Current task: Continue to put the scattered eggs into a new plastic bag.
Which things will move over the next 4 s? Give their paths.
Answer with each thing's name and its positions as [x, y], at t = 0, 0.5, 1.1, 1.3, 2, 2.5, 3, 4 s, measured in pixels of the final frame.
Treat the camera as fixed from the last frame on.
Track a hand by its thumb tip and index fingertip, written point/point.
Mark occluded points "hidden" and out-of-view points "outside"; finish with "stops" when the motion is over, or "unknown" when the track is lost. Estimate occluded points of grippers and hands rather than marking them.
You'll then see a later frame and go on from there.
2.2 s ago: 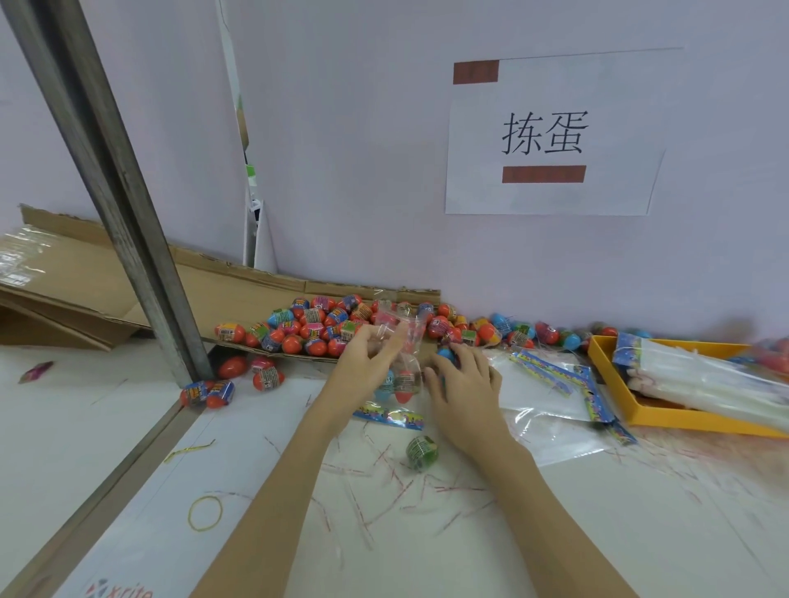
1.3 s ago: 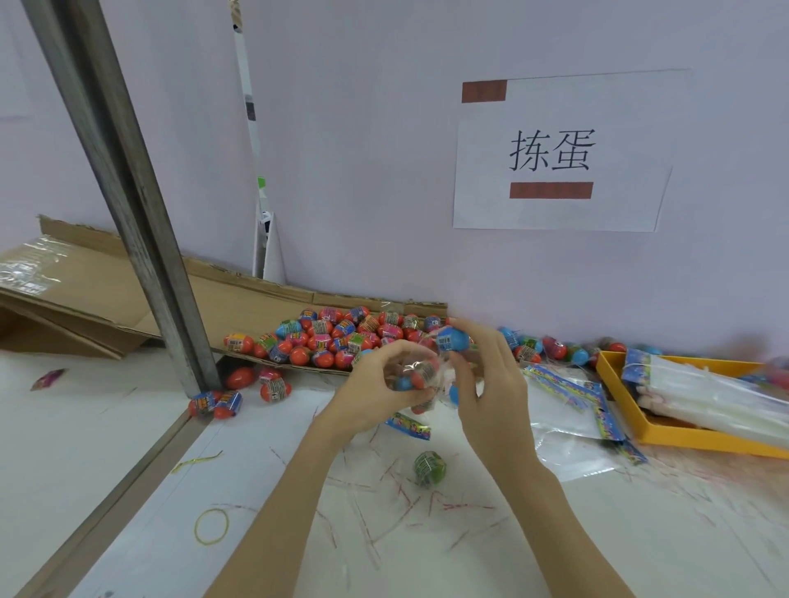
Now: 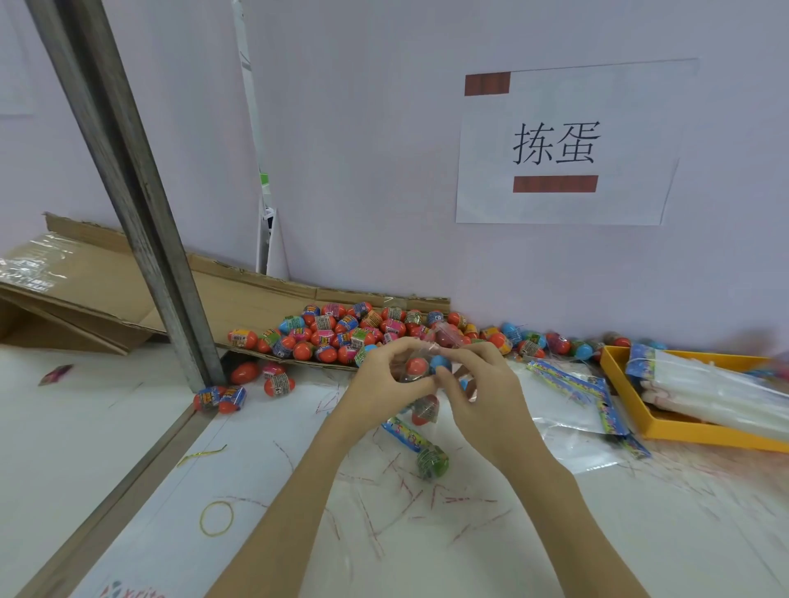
clear plastic bag with eggs and blue header: [417, 397] [425, 394] [452, 379] [453, 381] [440, 368] [444, 379] [437, 392] [460, 421]
blue toy egg: [438, 364] [439, 381] [458, 369] [458, 375] [456, 349] [459, 357] [450, 382] hidden
left hand: [444, 373]/[441, 347] [438, 356]/[437, 342] [415, 340]/[417, 341] [419, 343]/[422, 342] [424, 332]/[427, 341] [448, 353]/[443, 352] [408, 337]/[418, 333] [437, 354]/[448, 350]
right hand: [441, 368]/[436, 350] [452, 363]/[454, 365] [479, 351]/[470, 347] [470, 346]/[465, 346] [457, 352]/[462, 346] [474, 340]/[467, 340] [470, 347]/[471, 354] [461, 356]/[458, 352]

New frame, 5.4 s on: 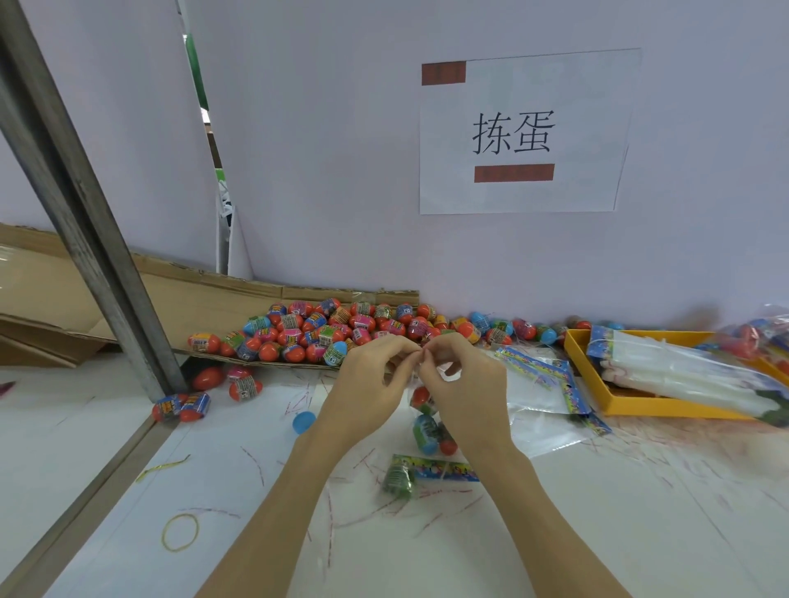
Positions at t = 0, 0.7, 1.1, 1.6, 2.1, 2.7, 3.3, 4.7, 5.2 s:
clear plastic bag with eggs and blue header: [433, 423] [434, 428] [370, 363] [378, 379] [407, 377] [420, 389] [416, 395] [412, 392] [411, 368]
blue toy egg: hidden hidden [380, 362] [396, 368] [425, 368] [432, 373] [430, 376] [424, 375] [400, 346]
left hand: [415, 354]/[423, 355] [415, 357]/[422, 357] [343, 315]/[352, 318] [348, 319]/[357, 325] [380, 327]/[389, 335] [387, 353]/[388, 348] [381, 358]/[386, 344] [369, 341]/[385, 342] [379, 329]/[382, 326]
right hand: [424, 354]/[424, 351] [422, 359]/[425, 357] [510, 345]/[516, 344] [531, 359]/[520, 341] [441, 349]/[436, 343] [452, 343]/[446, 338] [451, 358]/[447, 348] [438, 356]/[438, 339] [438, 344]/[432, 344]

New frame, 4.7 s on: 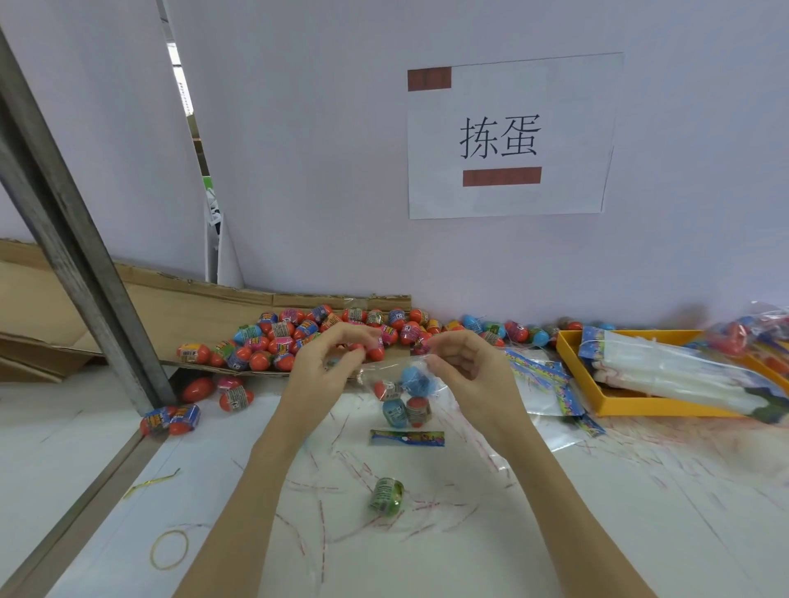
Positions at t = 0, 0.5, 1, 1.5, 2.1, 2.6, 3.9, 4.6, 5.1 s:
clear plastic bag with eggs and blue header: [404, 398] [403, 374] [407, 374] [414, 382] [409, 390] [400, 355] [376, 362] [375, 368] [375, 373]
blue toy egg: [417, 381] [392, 352] [395, 358] [397, 373] [390, 390] [396, 381] [390, 389] [388, 400] [380, 412]
left hand: [361, 348]/[376, 349] [370, 335]/[373, 333] [381, 332]/[385, 339] [387, 348]/[388, 356] [389, 347]/[399, 356] [378, 340]/[384, 348] [343, 319]/[348, 321] [348, 322]/[354, 311] [359, 326]/[357, 315]
right hand: [430, 361]/[430, 344] [430, 349]/[424, 350] [438, 337]/[430, 345] [435, 337]/[429, 348] [436, 342]/[425, 355] [457, 326]/[430, 347] [417, 361]/[402, 355] [413, 362]/[406, 354] [408, 378]/[404, 378]

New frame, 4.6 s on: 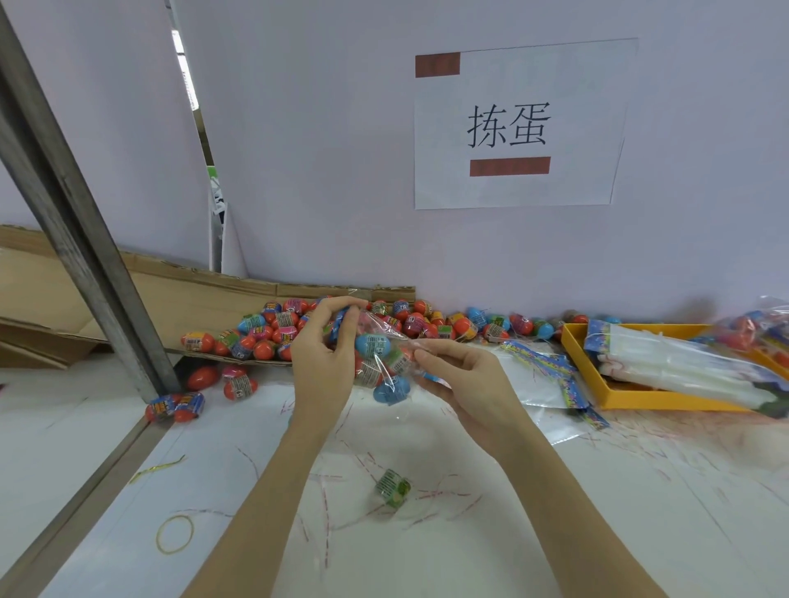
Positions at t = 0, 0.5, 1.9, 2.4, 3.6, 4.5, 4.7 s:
clear plastic bag with eggs and blue header: [380, 358] [379, 363] [411, 368] [413, 372] [396, 361] [385, 350] [385, 349]
blue toy egg: [392, 390] [384, 402] [430, 341] [424, 346] [384, 342] [362, 336] [364, 335]
left hand: [353, 311]/[359, 301] [364, 316]/[362, 305] [392, 329]/[400, 332] [385, 322]/[391, 331] [364, 306]/[383, 323] [332, 306]/[346, 337] [336, 305]/[354, 330]
right hand: [418, 353]/[411, 344] [413, 369]/[409, 368] [437, 326]/[417, 329] [442, 326]/[415, 323] [426, 343]/[420, 345] [421, 340]/[415, 350] [426, 334]/[414, 335]

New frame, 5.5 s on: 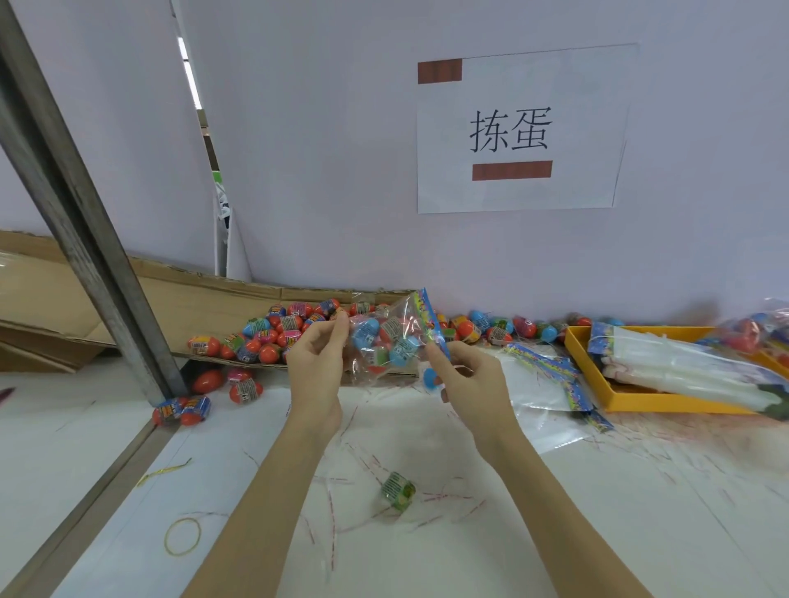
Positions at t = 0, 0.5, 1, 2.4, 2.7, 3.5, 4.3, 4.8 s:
clear plastic bag with eggs and blue header: [392, 338] [423, 346] [413, 356] [385, 366] [380, 355] [399, 395] outside hidden
blue toy egg: [365, 332] [427, 358] [436, 385] [409, 376] [406, 356] [387, 368] hidden hidden
left hand: [344, 315]/[355, 324] [426, 361]/[419, 363] [382, 331]/[386, 335] [367, 323]/[366, 328] [354, 316]/[355, 324] [384, 334]/[393, 346] [339, 312]/[365, 337] [362, 323]/[382, 350]
right hand: [432, 339]/[427, 365] [448, 322]/[415, 339] [417, 341]/[424, 333] [421, 353]/[405, 359] [392, 363]/[387, 369] [427, 348]/[421, 380] [514, 310]/[504, 312] [497, 364]/[487, 367]

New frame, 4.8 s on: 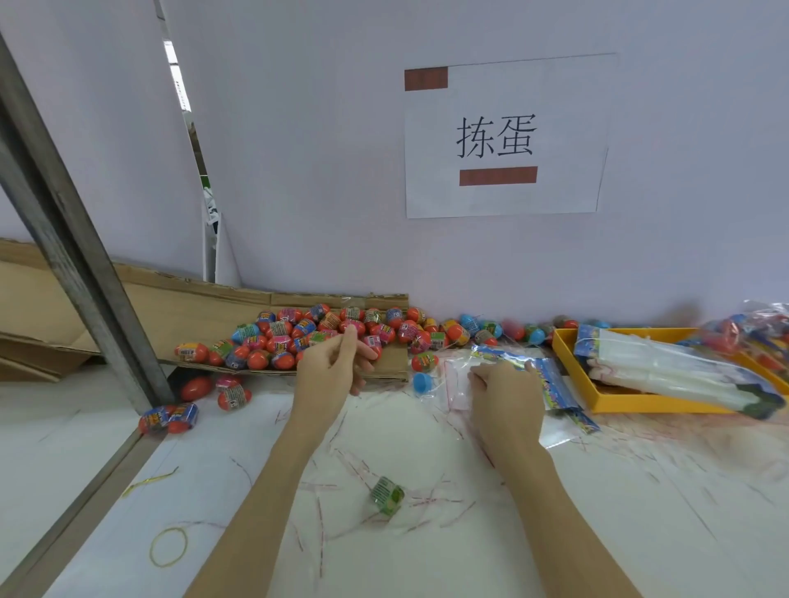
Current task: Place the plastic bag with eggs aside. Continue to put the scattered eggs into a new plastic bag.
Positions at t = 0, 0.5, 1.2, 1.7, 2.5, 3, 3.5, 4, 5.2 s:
empty clear plastic bag with blue header: [491, 377] [403, 375] [368, 360] [383, 354] [384, 382] [385, 376] [389, 379] [399, 344] [313, 347]
left hand: [350, 328]/[371, 355] [400, 370]/[410, 349] [347, 337]/[345, 348] [360, 328]/[368, 339] [383, 349]/[381, 365] [385, 353]/[387, 360] [397, 355]/[391, 343] [390, 356]/[386, 345] [331, 333]/[326, 338]
right hand: [486, 367]/[476, 370] [422, 342]/[404, 374] [456, 380]/[451, 361] [441, 353]/[436, 351] [487, 335]/[448, 347] [412, 359]/[414, 368] [412, 359]/[407, 356] [423, 341]/[402, 340] [428, 362]/[415, 357]

